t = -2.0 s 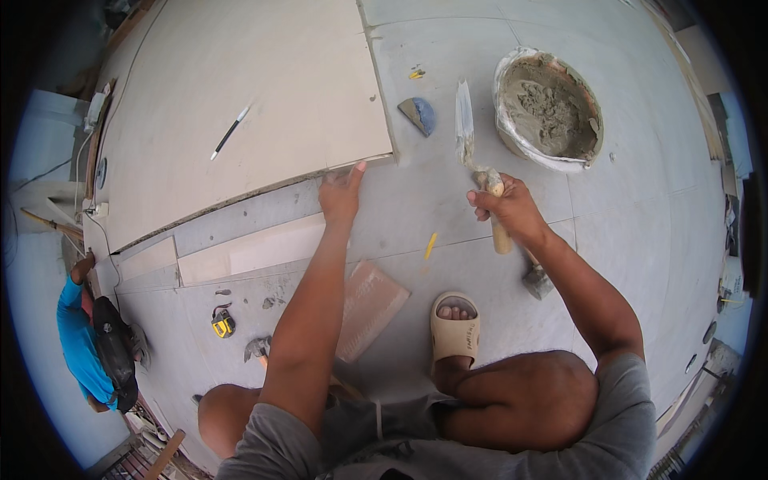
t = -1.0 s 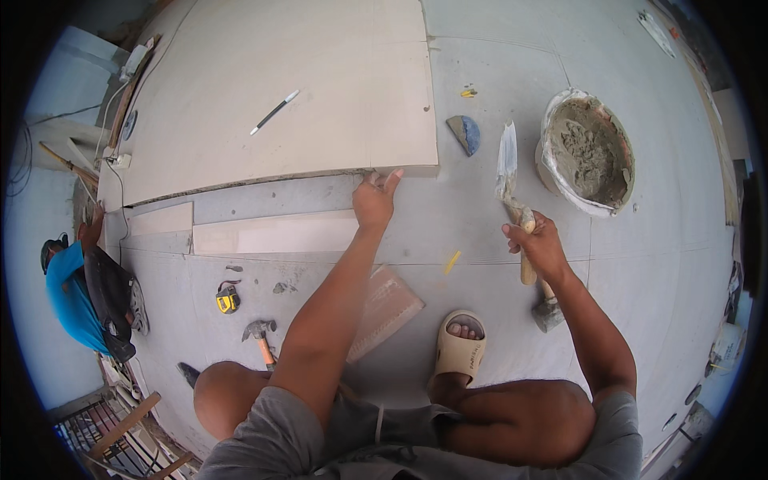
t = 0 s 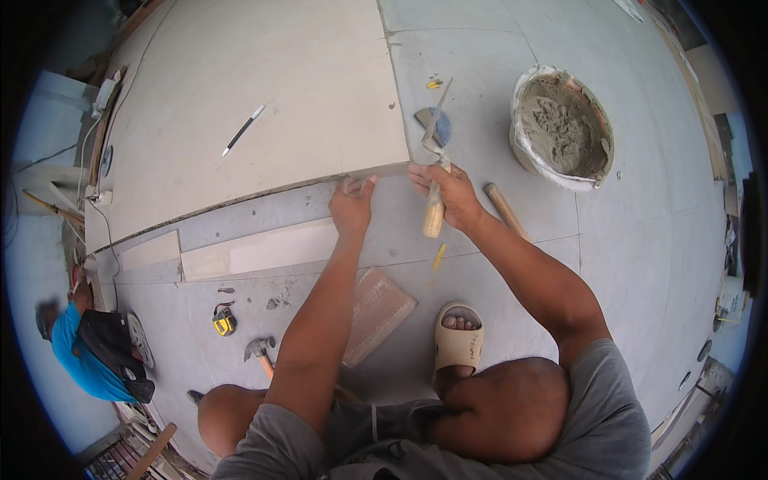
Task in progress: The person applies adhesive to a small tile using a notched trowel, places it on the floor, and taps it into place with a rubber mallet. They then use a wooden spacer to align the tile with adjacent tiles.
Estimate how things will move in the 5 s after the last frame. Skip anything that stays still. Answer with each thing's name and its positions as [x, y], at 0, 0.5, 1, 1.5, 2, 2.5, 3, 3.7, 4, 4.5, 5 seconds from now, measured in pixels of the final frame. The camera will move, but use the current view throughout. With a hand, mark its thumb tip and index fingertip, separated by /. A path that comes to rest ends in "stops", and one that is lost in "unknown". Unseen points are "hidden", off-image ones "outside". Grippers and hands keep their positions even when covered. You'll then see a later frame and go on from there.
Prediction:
trowel with wooden handle: [438, 152] [443, 150] [441, 156] [472, 164] [516, 165] [636, 125] [606, 145] [580, 118] [584, 116] [586, 128] [595, 121]
small beige tile piece: [382, 170] [383, 171] [382, 171] [381, 171] [383, 171] [378, 175] [381, 191] [410, 233] [418, 262] [420, 268] [421, 270]
left hand: [373, 179]/[353, 180] [374, 178]/[356, 181] [370, 180]/[353, 180] [370, 182]/[352, 181] [378, 180]/[353, 181] [367, 185]/[345, 179] [373, 202]/[362, 186] [382, 238]/[386, 232] [392, 260]/[395, 257] [396, 267]/[400, 263] [397, 268]/[401, 265]
right hand: [427, 166]/[421, 167] [432, 163]/[427, 165] [426, 166]/[420, 168] [461, 185]/[463, 186] [502, 187]/[508, 190] [629, 148]/[637, 143] [614, 175]/[618, 172] [590, 141]/[593, 140] [585, 139]/[594, 141] [588, 149]/[596, 151] [589, 142]/[599, 146]

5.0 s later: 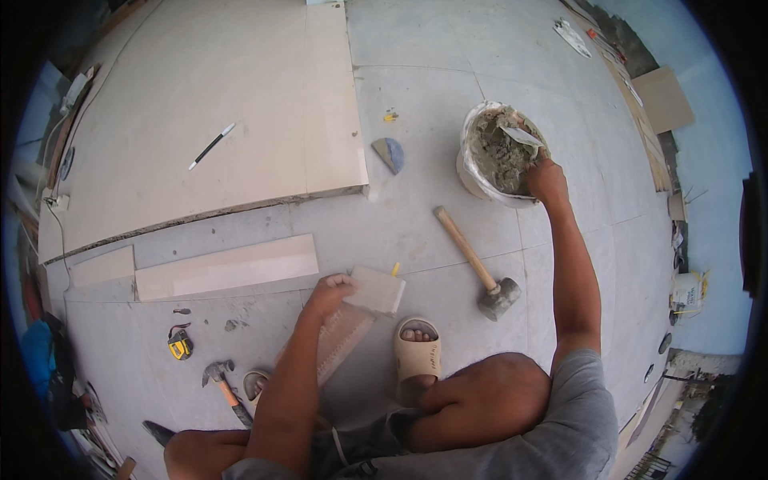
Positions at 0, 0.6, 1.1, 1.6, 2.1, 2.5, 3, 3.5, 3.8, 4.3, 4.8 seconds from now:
trowel with wooden handle: [535, 148] [433, 198] [375, 213] [379, 208] [371, 210] [389, 208] [358, 212] [552, 147] [543, 161] [520, 147] [540, 146]
left hand: [352, 289]/[355, 287] [365, 287]/[368, 285] stops
right hand: [530, 166]/[539, 170] [449, 240]/[455, 227] [377, 247]/[387, 234] [385, 242]/[400, 244] [374, 239]/[383, 232] [393, 239]/[400, 235] [366, 243]/[377, 244] [547, 176]/[553, 173] [546, 182]/[553, 192] [532, 161]/[527, 158] [532, 166]/[540, 167]

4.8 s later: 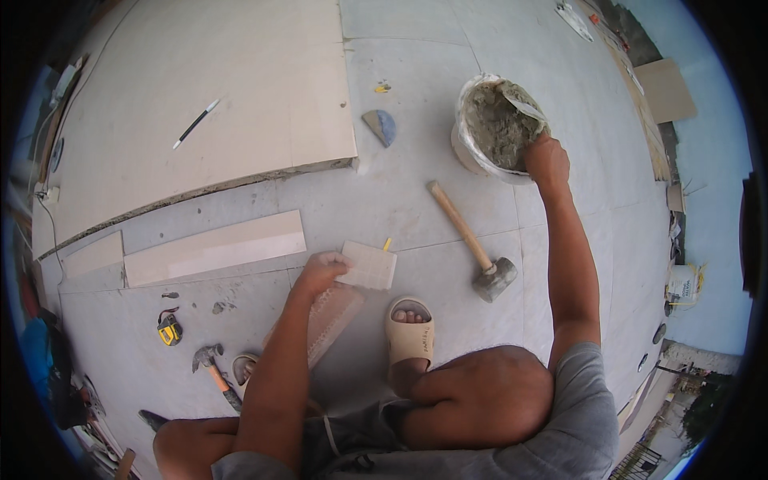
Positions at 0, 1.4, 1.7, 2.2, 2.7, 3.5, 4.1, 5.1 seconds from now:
trowel with wooden handle: [540, 122] [343, 160] [347, 157] [542, 137] [524, 131] [545, 121] [386, 180] [426, 164]
left hand: [346, 268]/[350, 266] [360, 263]/[363, 261] [360, 262]/[364, 259] [352, 267]/[356, 264] [347, 269]/[351, 265] [350, 268]/[353, 264] [358, 264]/[359, 263] [356, 265]/[360, 262]
right hand: [531, 142]/[540, 144] [353, 180]/[374, 172] [361, 179]/[379, 168] [536, 154]/[547, 166] [525, 145]/[535, 155] [540, 149]/[550, 147] [402, 209]/[412, 195] [440, 194]/[455, 185]

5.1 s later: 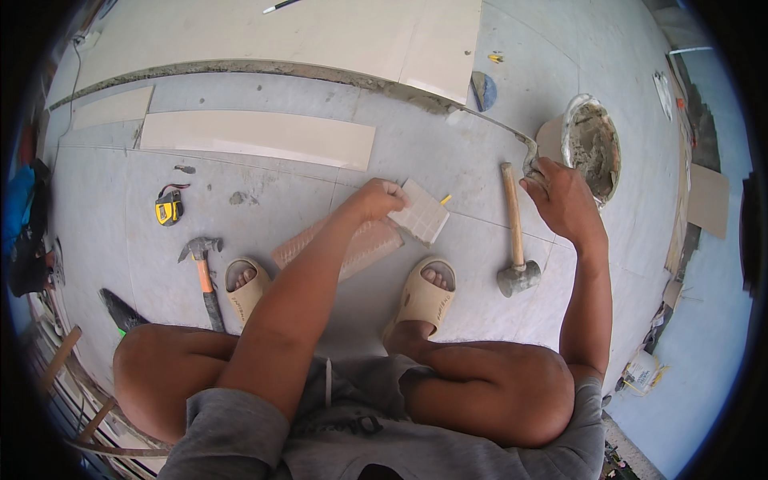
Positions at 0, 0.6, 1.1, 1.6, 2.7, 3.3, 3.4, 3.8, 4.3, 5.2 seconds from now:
trowel with wooden handle: [530, 146] [612, 174] [605, 157] [597, 150] [508, 153] [480, 127] [485, 126] [538, 150] [462, 159] [597, 153]
left hand: [402, 207]/[406, 206] [391, 207]/[395, 206] [391, 207]/[395, 206] [391, 208]/[396, 207] [400, 209]/[403, 207] [404, 210]/[408, 209] [404, 208]/[408, 208] [401, 208]/[406, 207] [396, 208]/[400, 207] [387, 206]/[390, 204]
right hand: [532, 179]/[545, 178] [609, 186]/[615, 199] [608, 173]/[605, 172] [600, 168]/[598, 165] [511, 188]/[520, 179] [482, 149]/[495, 153] [486, 150]/[499, 152] [530, 180]/[542, 178] [459, 195]/[469, 186] [595, 172]/[596, 171]

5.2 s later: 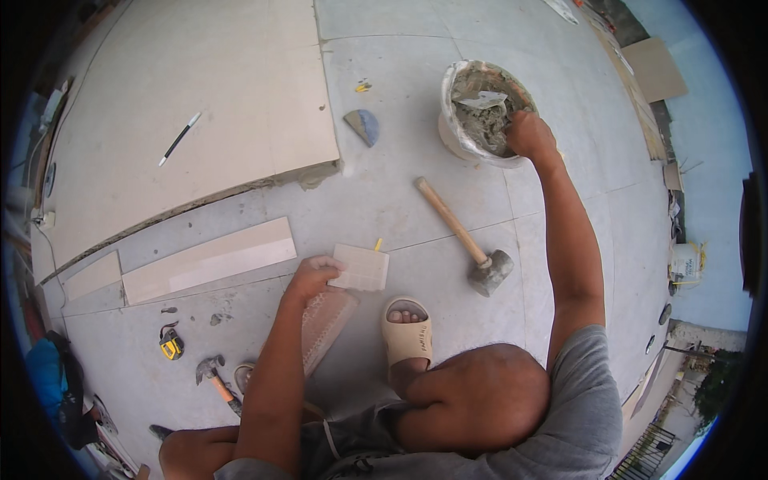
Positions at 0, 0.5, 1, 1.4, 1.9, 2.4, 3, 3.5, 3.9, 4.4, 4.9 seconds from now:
trowel with wooden handle: [504, 110] [521, 108] [399, 192] [392, 180] [447, 153] [525, 115] [505, 108] [507, 108] [356, 183] [311, 174] [444, 72]
small beige tile piece: [359, 268] [359, 268] [364, 264] [364, 264] [366, 264] [358, 268] [356, 269] [364, 264] [366, 262] [373, 259] [364, 233]
left hand: [337, 272]/[340, 268] [339, 271]/[343, 268] [346, 268]/[349, 266] [348, 268]/[351, 265] [347, 270]/[350, 266] [336, 272]/[339, 270] [333, 273]/[335, 270] [347, 269]/[350, 265] [353, 266]/[357, 261] [360, 261]/[366, 255] [346, 235]/[348, 228]
right hand: [512, 129]/[514, 127] [517, 130]/[526, 121] [408, 221]/[414, 211] [395, 207]/[404, 204] [449, 192]/[457, 183] [537, 127]/[536, 128] [513, 127]/[512, 125] [502, 155]/[506, 141] [377, 217]/[383, 201] [322, 192]/[341, 179] [452, 106]/[468, 109]

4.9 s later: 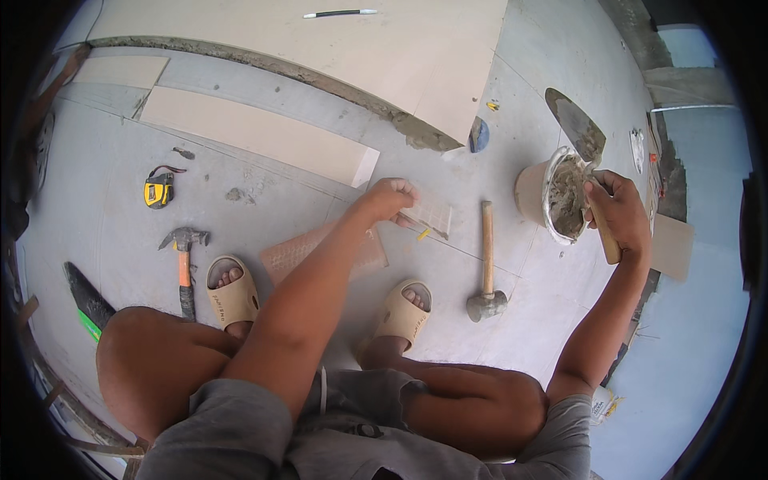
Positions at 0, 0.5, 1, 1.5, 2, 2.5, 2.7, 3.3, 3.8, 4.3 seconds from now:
trowel with wooden handle: [590, 162] [572, 210] stops
small beige tile piece: [427, 211] [406, 175] [400, 152] [412, 146] [416, 136] [409, 130] [408, 132] stops
left hand: [412, 203]/[415, 198] [390, 166]/[379, 158] [383, 142]/[376, 141] [392, 132]/[390, 135] [402, 123]/[384, 134] [379, 126]/[401, 84] [384, 130]/[413, 91] [389, 131]/[417, 91] [388, 131]/[417, 92] [385, 131]/[421, 83]
right hand: [583, 185]/[584, 192] [571, 225]/[577, 227] [426, 194]/[425, 198] [438, 157]/[425, 162] [440, 175]/[443, 174] [427, 162]/[442, 157] [425, 154]/[442, 149] [422, 151]/[436, 148] stops

